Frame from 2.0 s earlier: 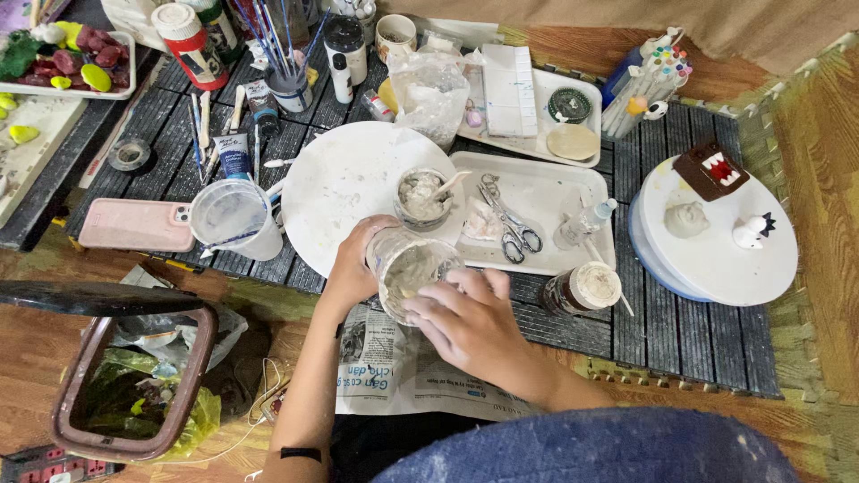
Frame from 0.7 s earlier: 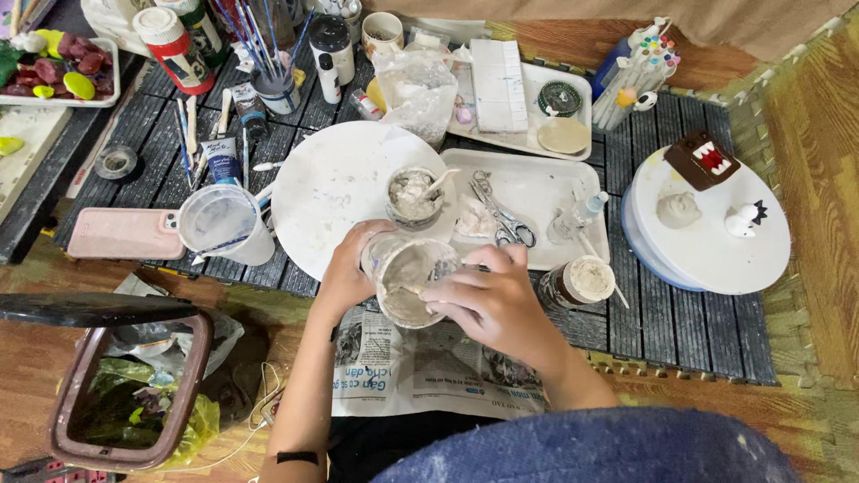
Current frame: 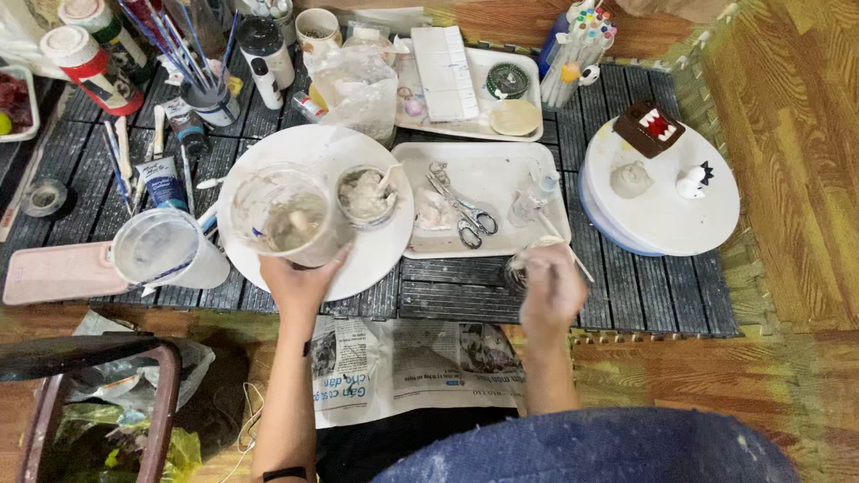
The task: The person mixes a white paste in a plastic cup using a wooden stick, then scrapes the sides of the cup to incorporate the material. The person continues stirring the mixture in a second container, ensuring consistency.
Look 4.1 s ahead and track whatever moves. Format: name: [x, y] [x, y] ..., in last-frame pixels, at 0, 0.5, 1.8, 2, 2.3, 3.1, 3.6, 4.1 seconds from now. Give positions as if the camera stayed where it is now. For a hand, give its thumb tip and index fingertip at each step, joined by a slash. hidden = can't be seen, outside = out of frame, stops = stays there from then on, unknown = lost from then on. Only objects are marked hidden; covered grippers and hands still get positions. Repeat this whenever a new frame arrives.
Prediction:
large clear plastic cup of paste: [287, 217] [268, 207] [278, 208] [277, 206] [281, 210] [306, 203] [305, 194] [305, 194]
left hand: [348, 250]/[285, 217] [325, 246]/[237, 232] [325, 261]/[241, 248] [324, 260]/[241, 247] [327, 263]/[244, 243] [352, 256]/[273, 241] [296, 245]/[255, 225] [287, 277]/[260, 250]
right hand: [528, 255]/[520, 254] [436, 210]/[431, 202] [414, 231]/[420, 229] [431, 257]/[432, 254] [434, 325]/[428, 322] [427, 256]/[426, 227] [416, 105]/[419, 94] [423, 113]/[427, 102]

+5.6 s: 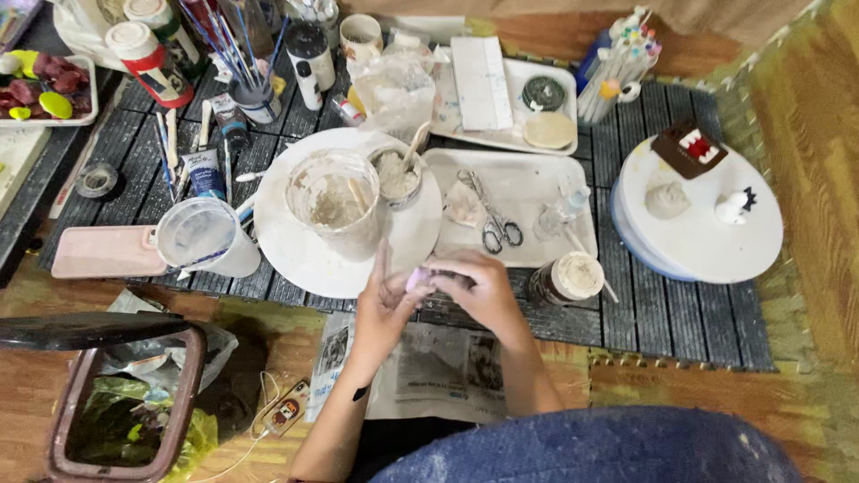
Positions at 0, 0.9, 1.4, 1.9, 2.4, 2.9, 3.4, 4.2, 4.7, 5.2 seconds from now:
small pink silicone mold: [417, 279] [417, 287] [412, 275] [422, 281] [429, 284] [422, 282] [422, 284] [345, 117] [306, 137] [291, 165]
left hand: [419, 296]/[383, 247] [413, 290]/[424, 278] [412, 296]/[410, 260] [419, 300]/[425, 270] [418, 285]/[423, 299] [408, 274]/[425, 290] [406, 271]/[426, 284] [332, 81]/[374, 118] [320, 130]/[332, 136] [308, 164]/[314, 164]
right hand: [434, 284]/[429, 266] [465, 270]/[463, 291] [460, 239]/[467, 239] [426, 287]/[419, 286] [429, 292]/[425, 293] [427, 293]/[426, 281] [432, 295]/[432, 291] [371, 121]/[368, 108] [340, 157]/[347, 145] [341, 171]/[329, 156]

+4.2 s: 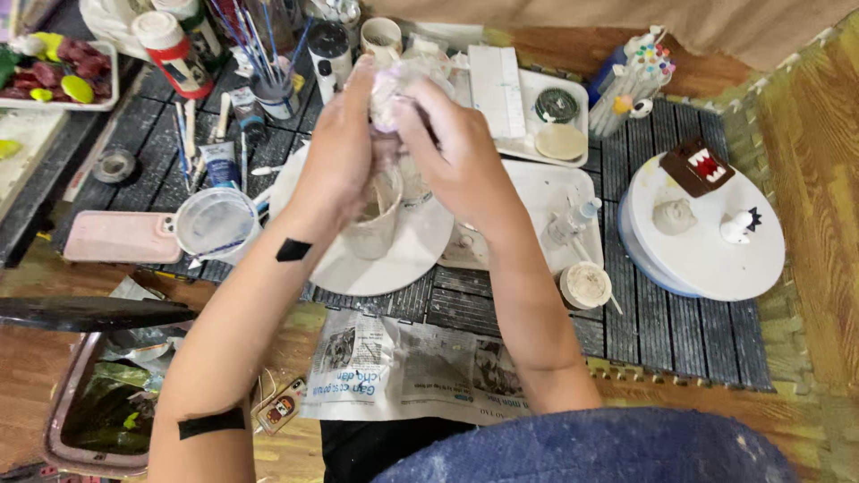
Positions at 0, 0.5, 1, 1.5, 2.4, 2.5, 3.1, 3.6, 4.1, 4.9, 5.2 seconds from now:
small pink silicone mold: [388, 102] [356, 122] [344, 149] [343, 154] [335, 161] [335, 161] [313, 155] [297, 161] [301, 186] stops
white plaster piece: hidden hidden hidden hidden hidden hidden [367, 151] [358, 154] [349, 157] [336, 161] [357, 157]
left hand: [363, 72]/[400, 112] [347, 119]/[357, 127] [333, 153]/[338, 153] [333, 170]/[335, 164] [343, 176]/[328, 164] [340, 178]/[325, 164] [317, 162]/[316, 156] [321, 170]/[299, 160] [322, 175]/[313, 166] [322, 173]/[309, 175] [317, 171]/[307, 178]
right hand: [402, 112]/[400, 99] [367, 147]/[374, 135] [365, 161]/[354, 146] [360, 168]/[357, 145] [363, 175]/[348, 152] [362, 172]/[347, 152] [379, 153]/[359, 144] [370, 165]/[361, 143] [358, 167]/[347, 158] [369, 170]/[360, 155] [373, 162]/[357, 142]

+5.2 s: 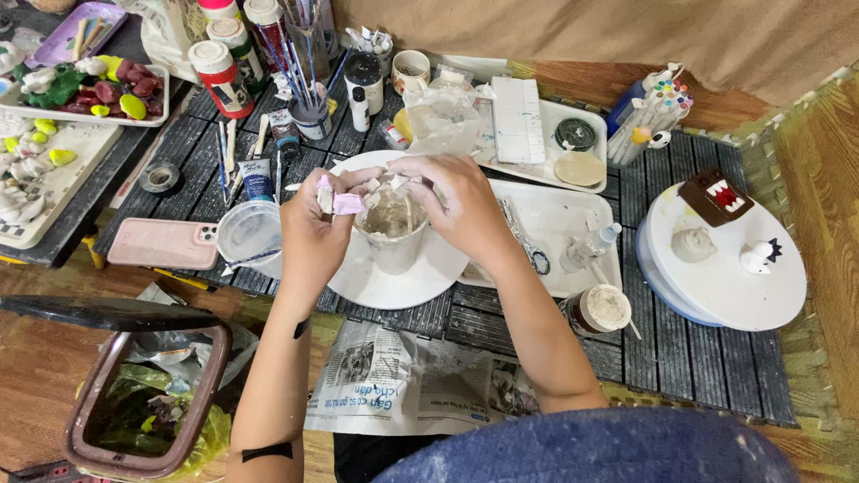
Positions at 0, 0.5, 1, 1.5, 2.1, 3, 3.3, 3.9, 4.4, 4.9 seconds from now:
small pink silicone mold: [342, 200] [358, 191] [386, 182] [390, 185] [392, 187] [406, 177] [415, 176] hidden hidden hidden
white plaster piece: [396, 181] hidden hidden hidden hidden hidden [385, 195] [384, 188] [382, 182] [373, 178]
left hand: [359, 192]/[350, 198] [373, 211]/[374, 168] [379, 201]/[362, 167] [386, 200]/[379, 173] [383, 218]/[380, 191] [390, 228]/[385, 186] [387, 228]/[379, 194] [377, 205]/[376, 178] [375, 194]/[373, 173] [368, 190]/[364, 169]
right hand: [410, 186]/[397, 168] [382, 208]/[384, 181] [399, 192]/[412, 185] [407, 191]/[423, 187] [413, 178]/[422, 171] [408, 192]/[398, 159] [413, 181]/[409, 174] [403, 202]/[392, 171] [399, 187]/[389, 166] [392, 187]/[393, 169]

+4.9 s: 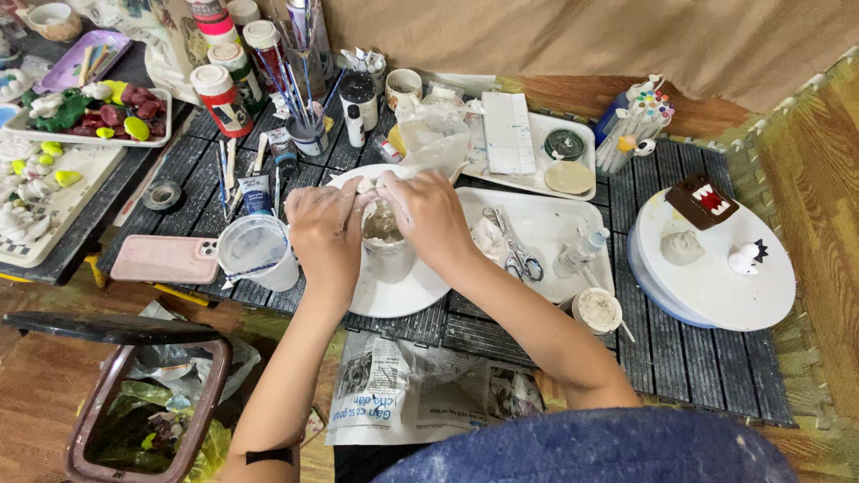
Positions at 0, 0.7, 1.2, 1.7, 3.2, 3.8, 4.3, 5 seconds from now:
white plaster piece: [368, 188] [364, 200] [362, 198] [370, 207] [381, 198] [381, 197] [377, 199] [377, 190]
left hand: [363, 199]/[359, 179] [367, 215]/[362, 193] [362, 212]/[357, 187] [369, 225]/[364, 210] [374, 212]/[375, 195] [369, 204]/[371, 193] [368, 206]/[367, 191] [380, 190]/[380, 198]
right hand: [387, 196]/[387, 179] [388, 206]/[385, 189] [374, 215]/[376, 187] [374, 220]/[370, 198] [388, 208]/[390, 191] [390, 204]/[397, 192] [387, 195]/[393, 187] [390, 189]/[386, 195]

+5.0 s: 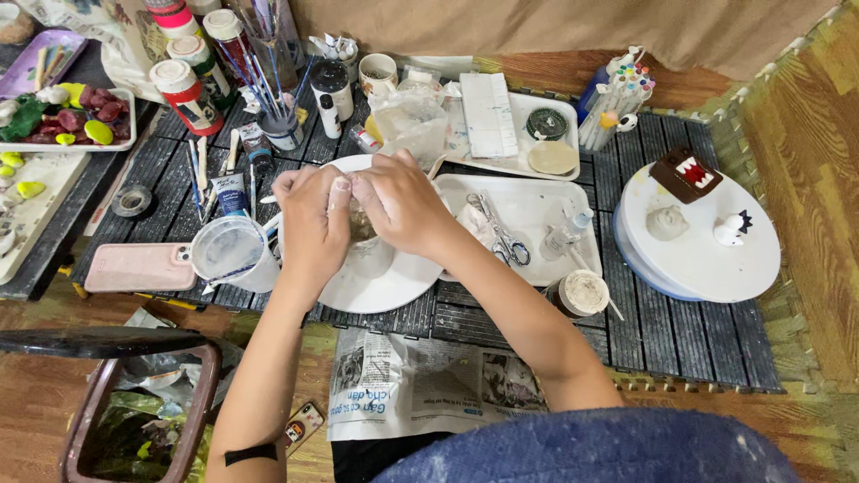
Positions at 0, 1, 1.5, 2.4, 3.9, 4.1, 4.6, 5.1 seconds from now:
large clear plastic cup of paste: [368, 244] [368, 244] [368, 244] [368, 244] [368, 244] [368, 244] [342, 207] [400, 285]
wooden stirring stick: hidden hidden [410, 182] [410, 182] [410, 182] [410, 182] [410, 182] [419, 285]
left hand: [346, 184]/[348, 192] [335, 163]/[348, 187] [327, 186]/[328, 183] [337, 183]/[345, 200] [334, 277]/[333, 269] [354, 300]/[355, 288] [389, 253]/[320, 201] [419, 301]/[386, 254]
right hand: [356, 182]/[354, 189] [353, 160]/[361, 198] [364, 194]/[369, 173] [341, 216]/[338, 189] [454, 260]/[459, 250] [459, 313]/[446, 302] [460, 264]/[454, 236] [430, 309]/[431, 287]

